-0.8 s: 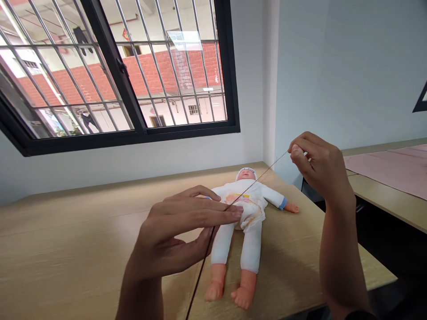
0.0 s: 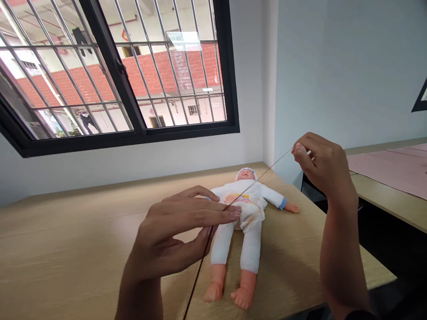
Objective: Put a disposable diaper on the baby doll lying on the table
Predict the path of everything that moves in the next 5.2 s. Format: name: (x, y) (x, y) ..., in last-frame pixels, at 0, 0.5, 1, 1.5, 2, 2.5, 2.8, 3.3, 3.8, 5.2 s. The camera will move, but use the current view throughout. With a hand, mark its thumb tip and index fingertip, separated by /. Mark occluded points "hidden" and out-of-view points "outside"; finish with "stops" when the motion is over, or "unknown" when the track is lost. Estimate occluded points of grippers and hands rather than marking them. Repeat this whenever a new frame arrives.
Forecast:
thin dark string: (216, 220) (213, 218) (214, 219) (213, 220) (213, 219) (213, 219) (213, 219) (212, 228) (230, 251) hidden
baby doll in white outfit: (244, 203) (244, 203) (244, 203) (244, 203) (244, 203) (244, 203) (244, 203) (244, 203) (244, 203) (245, 213)
left hand: (219, 224)/(245, 220) (217, 226)/(243, 218) (216, 223)/(244, 218) (216, 224)/(239, 223) (216, 224)/(242, 222) (210, 222)/(238, 223) (209, 222)/(237, 223) (215, 216)/(239, 219) (233, 219)/(253, 223) (223, 220)/(220, 214)
right hand: (301, 148)/(299, 160) (305, 147)/(304, 160) (307, 146)/(306, 159) (309, 146)/(306, 158) (310, 145)/(307, 158) (309, 144)/(306, 158) (308, 144)/(306, 158) (303, 146)/(301, 164) (282, 155)/(282, 175) (236, 215)/(229, 205)

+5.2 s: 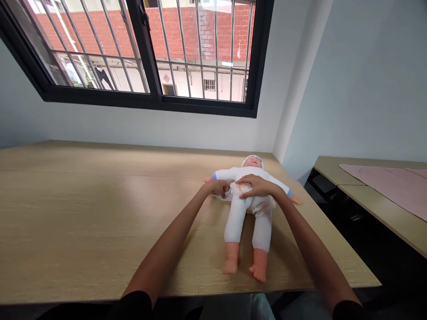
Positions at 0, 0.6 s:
left hand: (226, 199)/(224, 193) (243, 183)/(238, 185)

